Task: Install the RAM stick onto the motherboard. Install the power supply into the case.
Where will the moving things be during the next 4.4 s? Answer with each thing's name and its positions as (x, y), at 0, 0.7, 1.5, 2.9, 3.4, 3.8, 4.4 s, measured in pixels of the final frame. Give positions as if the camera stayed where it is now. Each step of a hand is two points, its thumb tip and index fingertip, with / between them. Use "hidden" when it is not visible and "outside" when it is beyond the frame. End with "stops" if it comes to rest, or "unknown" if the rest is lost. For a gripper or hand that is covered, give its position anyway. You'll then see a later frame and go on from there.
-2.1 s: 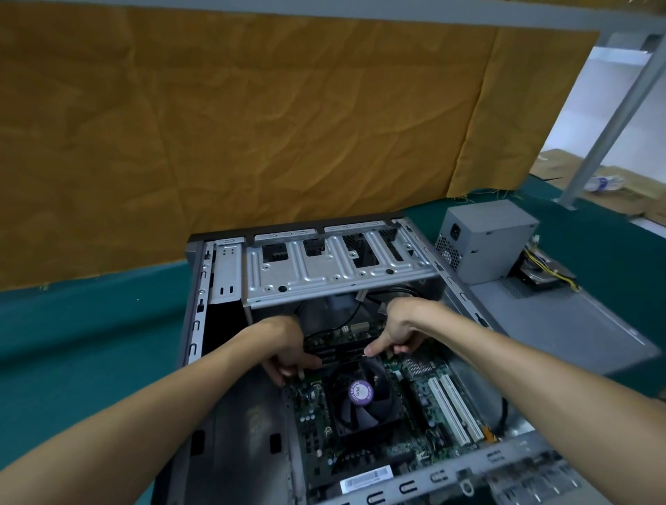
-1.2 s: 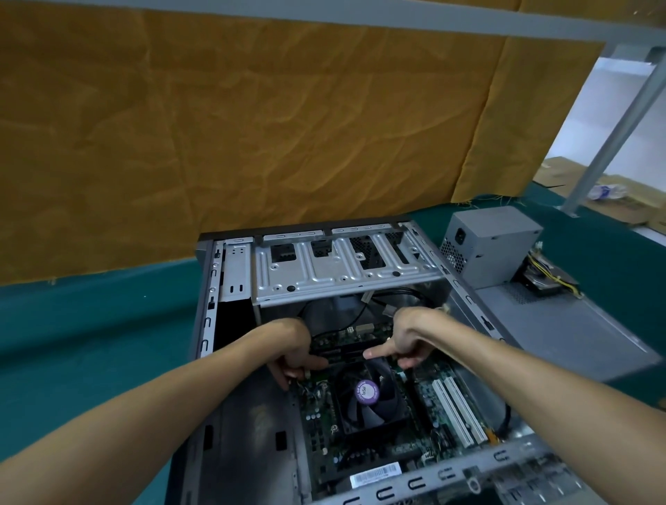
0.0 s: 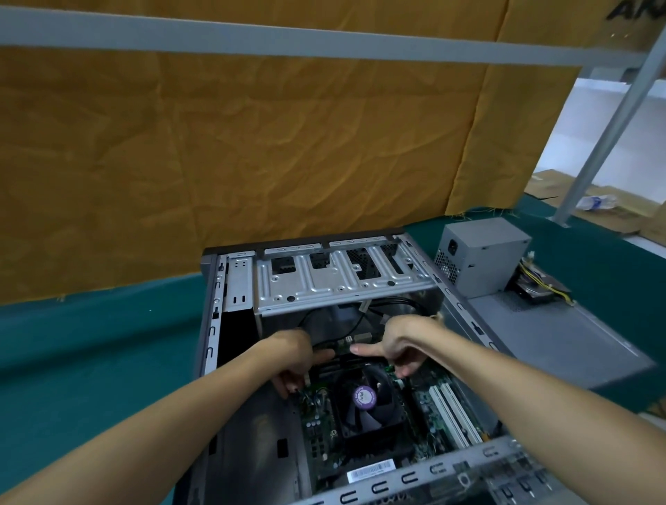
gray power supply unit: (483, 256) (483, 256) (468, 258) (395, 220) (334, 245) (304, 302) (321, 345)
yellow-black cable with wide white connector: hidden hidden hidden hidden hidden (291, 203) (299, 215)
yellow-black cable with small white connector: hidden hidden hidden hidden hidden (406, 233) (355, 263)
left hand: (326, 358)/(298, 375) (392, 292)/(378, 255) (412, 287)/(396, 248) (386, 186)/(340, 188) (345, 244)/(278, 165) (325, 335)/(249, 205) (329, 385)/(277, 269)
right hand: (347, 348)/(398, 359) (429, 241)/(439, 260) (483, 271)/(470, 211) (463, 240)/(455, 195) (360, 150)/(349, 183) (326, 217)/(297, 240) (315, 266)/(304, 293)

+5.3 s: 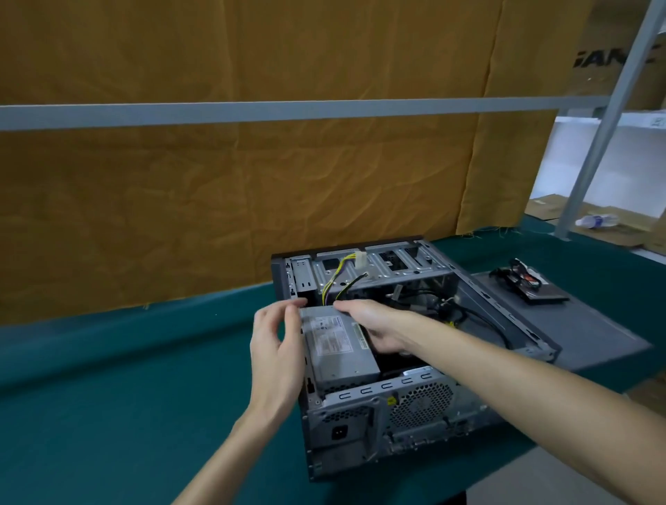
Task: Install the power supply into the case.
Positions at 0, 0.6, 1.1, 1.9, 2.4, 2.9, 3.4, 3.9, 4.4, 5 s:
yellow-black cable with wide white connector: (341, 267) (325, 266) (325, 265) (325, 270) (327, 275) (327, 276) (327, 274) (328, 269) (328, 278) (328, 276)
left hand: (289, 306)/(307, 300) (281, 315)/(284, 303) (286, 311)/(283, 303) (288, 312)/(285, 304) (297, 323)/(283, 305) (303, 336)/(296, 315) (358, 414)/(315, 347) (345, 408)/(322, 366) (296, 376)/(321, 354) (355, 412)/(316, 360)
right hand: (333, 306)/(328, 323) (318, 304)/(321, 314) (320, 303)/(324, 319) (326, 305)/(335, 324) (318, 309)/(339, 335) (315, 312)/(340, 333) (318, 308)/(340, 332) (316, 302)/(337, 319) (308, 298)/(332, 330) (312, 300)/(329, 324)

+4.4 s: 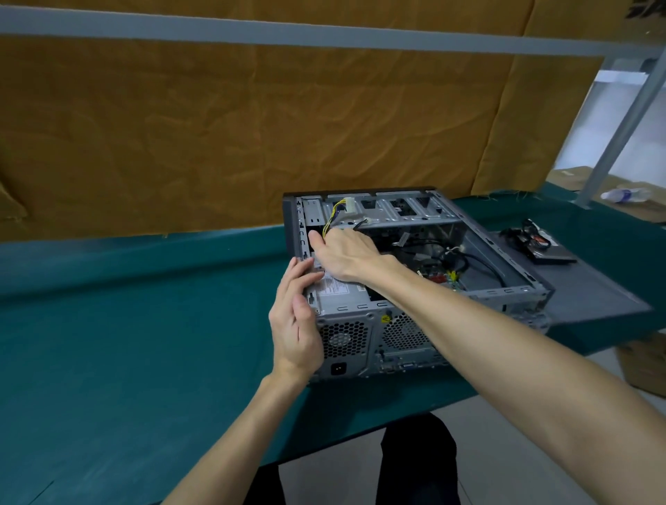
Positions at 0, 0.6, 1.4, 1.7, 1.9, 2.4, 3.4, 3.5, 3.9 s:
yellow-black cable with small white connector: (360, 223) (360, 224) (361, 225) (362, 224) (373, 224) (361, 220) (363, 224) (369, 224) (369, 224)
left hand: (298, 288)/(323, 274) (350, 326)/(318, 279) (311, 301)/(318, 281) (345, 322)/(300, 271) (358, 354)/(294, 275) (309, 290)/(312, 262) (298, 288)/(323, 282) stops
right hand: (315, 228)/(335, 260) (319, 231)/(333, 255) (312, 241)/(336, 258) (308, 238)/(339, 254) (314, 240)/(339, 258) (312, 229)/(333, 252) (312, 240)/(330, 265) (321, 237)/(324, 254) (327, 244)/(337, 266)

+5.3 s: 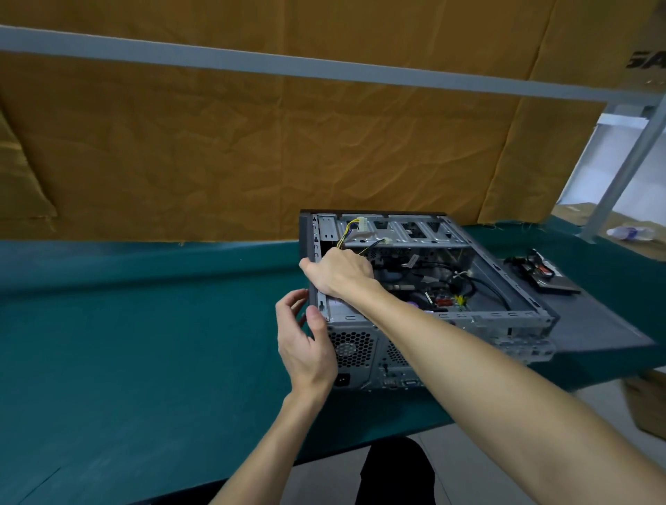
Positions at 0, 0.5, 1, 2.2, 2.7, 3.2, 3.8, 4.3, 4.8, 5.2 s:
gray power supply unit: (341, 309) (342, 310) (349, 296) stops
yellow-black cable with wide white connector: (349, 227) (349, 227) (349, 227) hidden (373, 228) (416, 261) (423, 238) (423, 250) stops
yellow-black cable with small white connector: (375, 244) (375, 244) (364, 249) (368, 224) (371, 246) (392, 244) hidden hidden hidden hidden
left hand: (308, 305)/(307, 292) (312, 305)/(309, 293) (348, 249)/(355, 256) (369, 223)/(372, 218) (352, 239)/(362, 235) (386, 264)/(385, 258) (432, 236)/(429, 239) (433, 240)/(442, 250) stops
right hand: (307, 257)/(330, 279) (307, 255)/(329, 284) (378, 242)/(370, 237) (363, 234)/(355, 231) (381, 216)/(375, 209) (433, 259)/(426, 250) (427, 246)/(427, 227) (431, 243)/(430, 234) (432, 240)/(432, 237) (440, 212)/(435, 228)

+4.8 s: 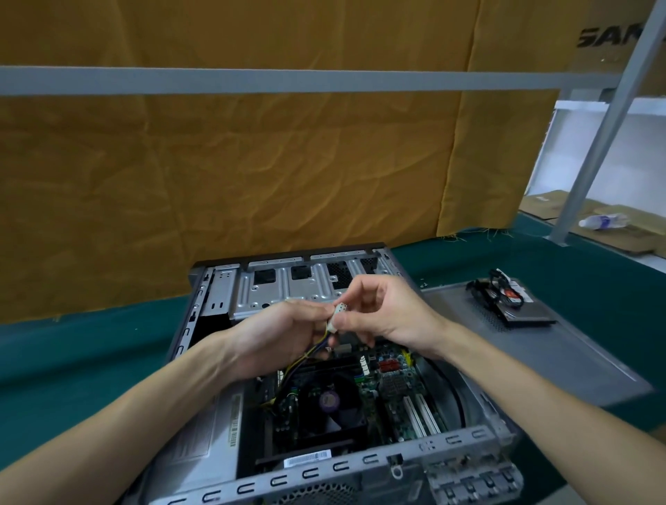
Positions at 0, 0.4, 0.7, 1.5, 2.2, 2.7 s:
yellow-black cable with wide white connector: (329, 331) (328, 333) (330, 333) (347, 347) (271, 394) (271, 398)
left hand: (339, 314)/(354, 326) (337, 314)/(346, 326) (337, 317)/(345, 328) (347, 340)/(350, 335) (336, 338)/(343, 333) (336, 331)/(344, 322)
right hand: (333, 319)/(336, 309) (355, 263)/(349, 287) (356, 257)/(374, 281) (362, 263)/(376, 287) stops

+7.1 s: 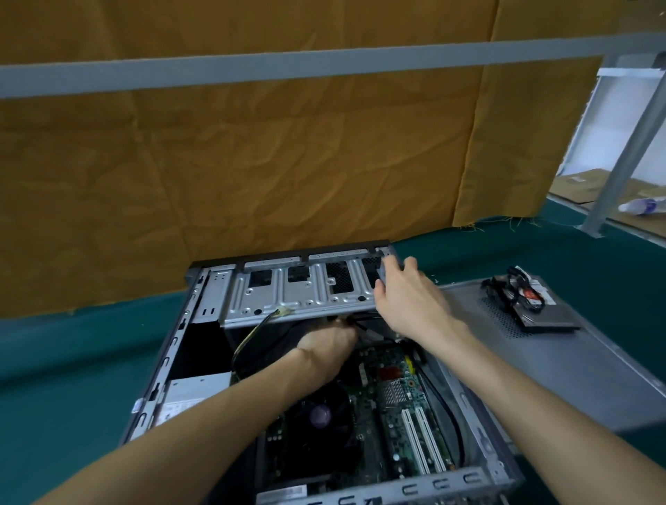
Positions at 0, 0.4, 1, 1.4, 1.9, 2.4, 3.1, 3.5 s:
yellow-black cable with wide white connector: hidden (296, 357) (293, 388) (301, 368) (295, 384) (305, 375) (320, 380) (321, 380)
yellow-black cable with small white connector: (262, 322) (275, 323) (297, 324) (296, 339) (297, 355) (291, 350) (294, 370) hidden
left hand: (331, 346)/(340, 339) (279, 332)/(283, 313) (285, 338)/(283, 328) (291, 338)/(297, 343) (291, 348)/(297, 371) (286, 342)/(290, 366) (300, 370)/(300, 369) (313, 352)/(300, 357)
right hand: (377, 278)/(388, 264) (342, 319)/(345, 324) (306, 362)/(334, 367) (294, 374)/(303, 356) (289, 360)/(309, 366) (302, 355)/(319, 357) (353, 371)/(326, 371) (370, 359)/(324, 366)

